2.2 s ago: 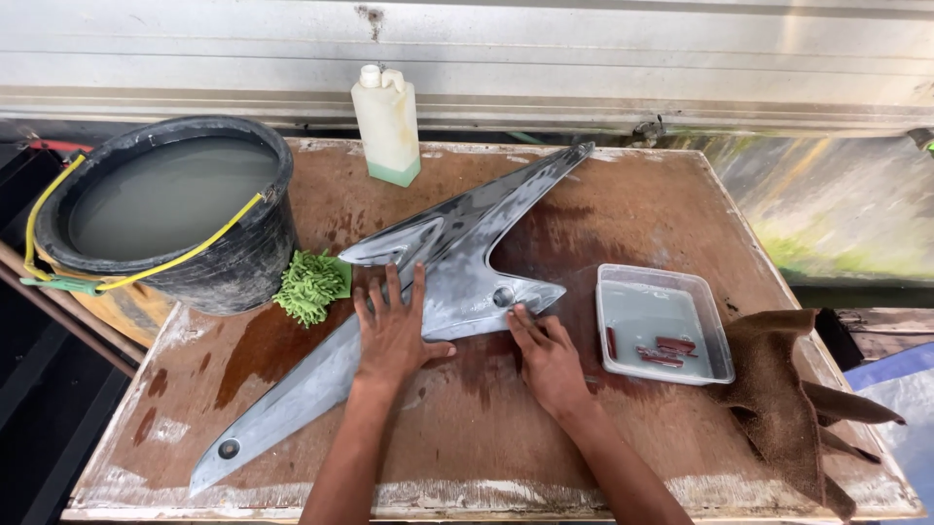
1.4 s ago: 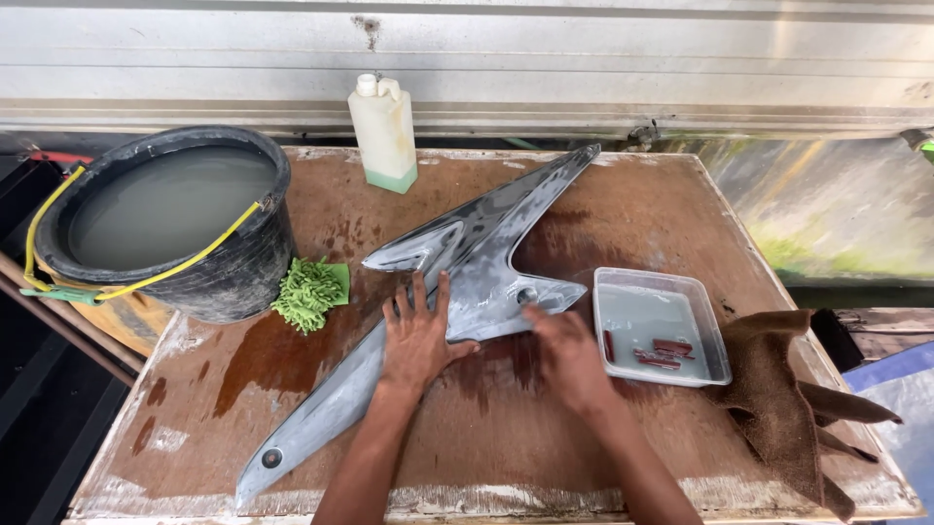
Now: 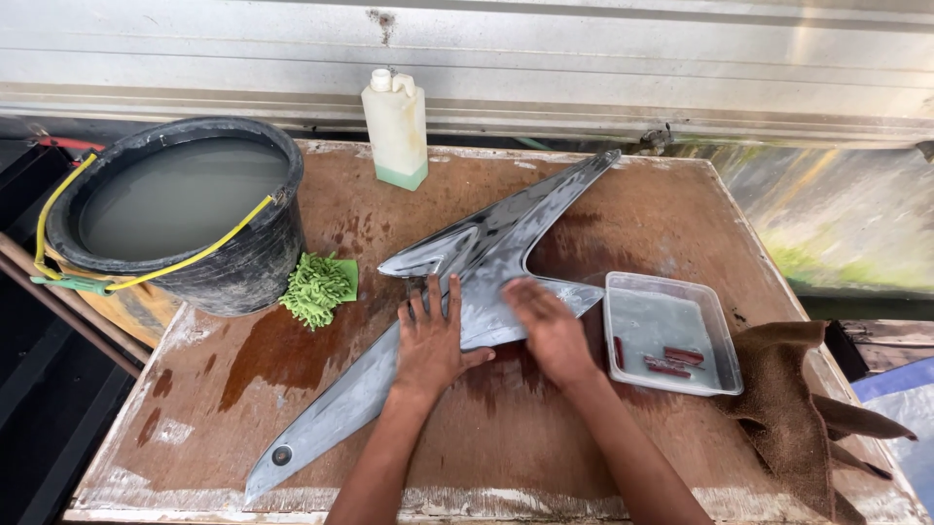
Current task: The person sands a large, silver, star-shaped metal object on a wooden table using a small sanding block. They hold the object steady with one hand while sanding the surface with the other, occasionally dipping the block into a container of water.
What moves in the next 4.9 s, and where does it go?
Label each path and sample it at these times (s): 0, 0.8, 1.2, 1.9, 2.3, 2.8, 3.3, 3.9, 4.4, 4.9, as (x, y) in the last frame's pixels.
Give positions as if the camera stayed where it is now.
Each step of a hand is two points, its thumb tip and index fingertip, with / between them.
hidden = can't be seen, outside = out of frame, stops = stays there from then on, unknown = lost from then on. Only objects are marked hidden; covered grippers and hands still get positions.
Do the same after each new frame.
small sanding block: (515, 292) (531, 287) (522, 296) (545, 284) (520, 304) (519, 316) (541, 292) (537, 302) (545, 289) (528, 313)
right hand: (528, 309)/(506, 294) (538, 308)/(520, 285) (533, 320)/(511, 299) (546, 304)/(527, 279) (529, 325)/(508, 305) (535, 334)/(512, 321) (542, 316)/(527, 295) (540, 323)/(522, 299) (544, 311)/(526, 289) (536, 331)/(515, 308)

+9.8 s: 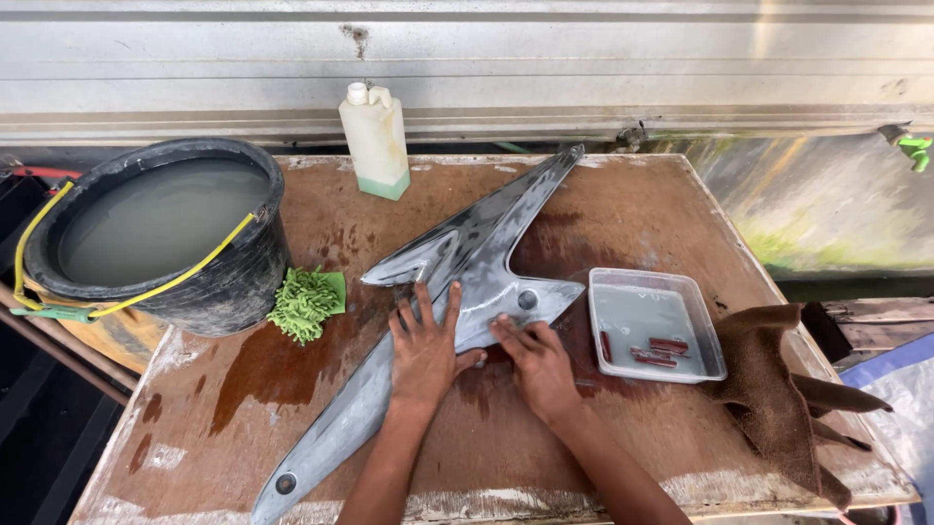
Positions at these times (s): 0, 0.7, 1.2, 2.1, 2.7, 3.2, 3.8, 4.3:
small sanding block: (505, 324) (498, 324) (537, 303) (534, 308) (509, 322) (531, 302) (476, 335) (516, 304)
left hand: (483, 356)/(453, 286) (478, 362)/(448, 286) (468, 370)/(442, 294) (476, 348)/(444, 292) (475, 351)/(444, 293) (470, 363)/(442, 292) stops
right hand: (516, 348)/(494, 322) (512, 347)/(488, 323) (539, 334)/(521, 309) (540, 336)/(520, 307) (521, 346)/(496, 320) (531, 330)/(510, 307) (491, 346)/(467, 331) (517, 330)/(495, 309)

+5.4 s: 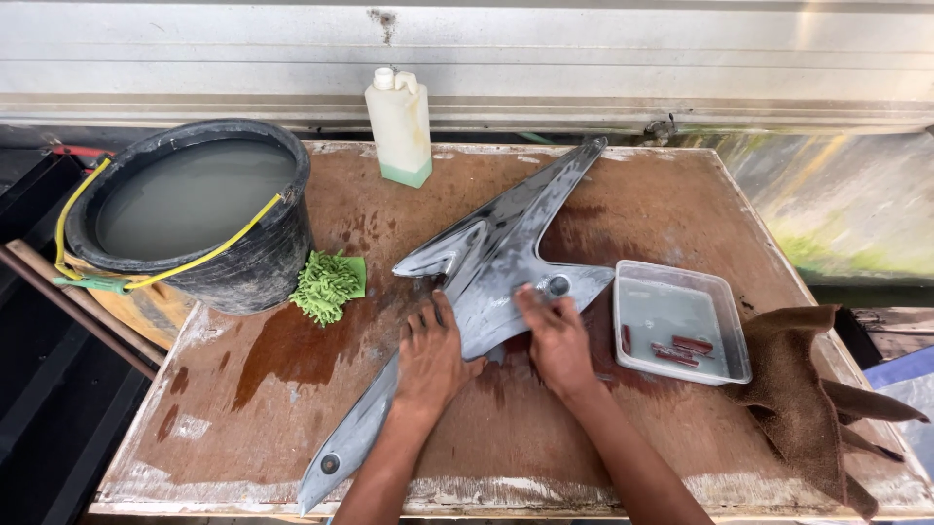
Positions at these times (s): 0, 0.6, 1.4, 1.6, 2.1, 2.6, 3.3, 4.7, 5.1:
silver star-shaped panel: (498, 280) (503, 273) (505, 268) (506, 263) (507, 265) (503, 262) (506, 253) (515, 259) (516, 254)
small sanding block: (528, 296) (516, 300) (518, 287) (491, 305) (520, 286) (487, 309) (496, 299) (489, 308) (508, 290)
left hand: (478, 363)/(435, 296) (477, 363)/(430, 295) (475, 348)/(438, 286) (476, 350)/(438, 287) (481, 347)/(440, 286) (476, 351)/(437, 287) (463, 349)/(442, 280) (485, 345)/(449, 284) (488, 346)/(450, 285)
right hand: (534, 321)/(510, 298) (523, 323)/(495, 300) (523, 306)/(499, 288) (509, 324)/(479, 304) (527, 308)/(499, 287) (508, 329)/(478, 312) (513, 322)/(483, 302) (501, 324)/(478, 304) (520, 305)/(493, 284)

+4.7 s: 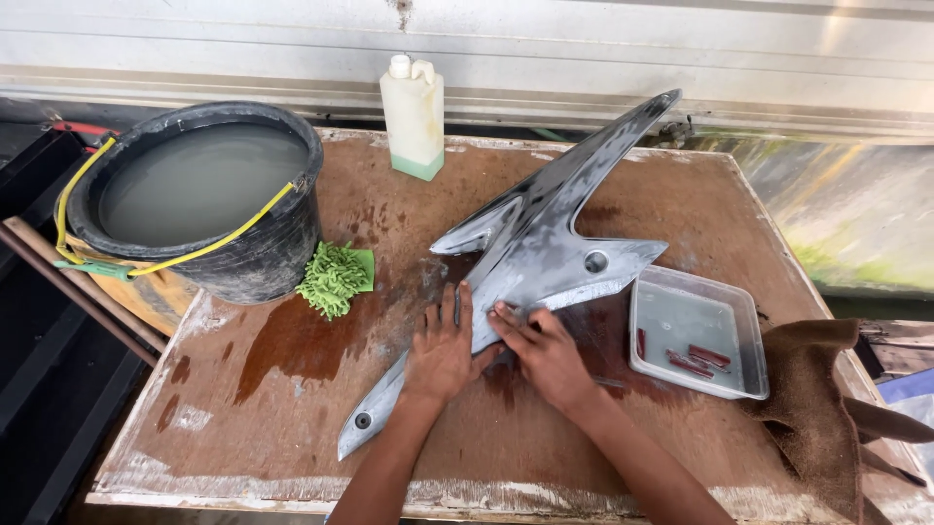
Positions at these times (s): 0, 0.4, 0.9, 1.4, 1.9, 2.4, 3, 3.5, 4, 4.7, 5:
small sanding block: (504, 312) (524, 294) (546, 272) (507, 302) (497, 312) (520, 284) (524, 262) (514, 273) (500, 296) (525, 254) (493, 293)
right hand: (515, 328)/(492, 307) (535, 309)/(509, 287) (550, 299)/(525, 274) (524, 317)/(495, 294) (515, 329)/(486, 309) (527, 307)/(502, 286) (529, 292)/(502, 268) (525, 299)/(499, 276) (515, 315)/(485, 290) (535, 278)/(506, 261) (513, 312)/(484, 293)

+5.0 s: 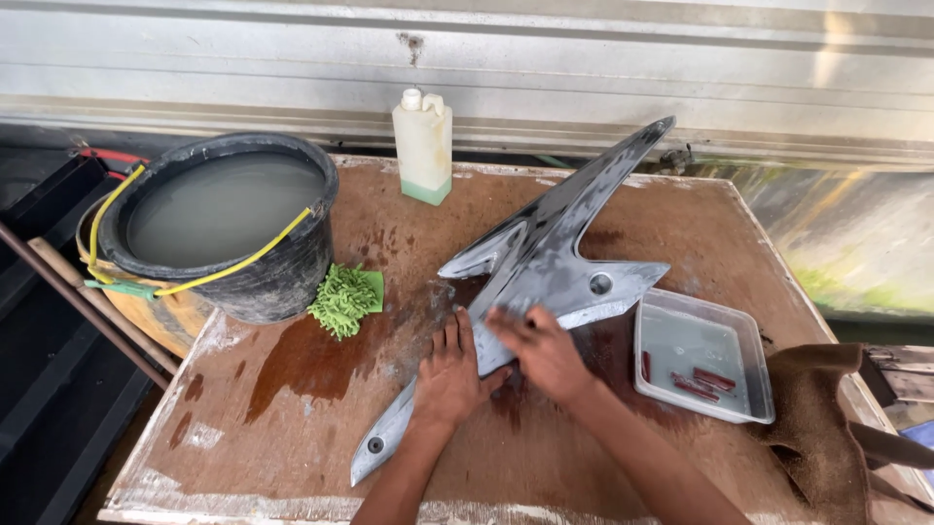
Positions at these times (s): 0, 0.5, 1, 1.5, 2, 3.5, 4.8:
small sanding block: (499, 316) (523, 286) (525, 281) (516, 296) (498, 325) (533, 276) (528, 282)
right hand: (519, 335)/(490, 317) (529, 305)/(503, 294) (532, 302)/(505, 288) (527, 319)/(499, 302) (511, 350)/(485, 326) (542, 296)/(513, 278) (527, 301)/(511, 290)

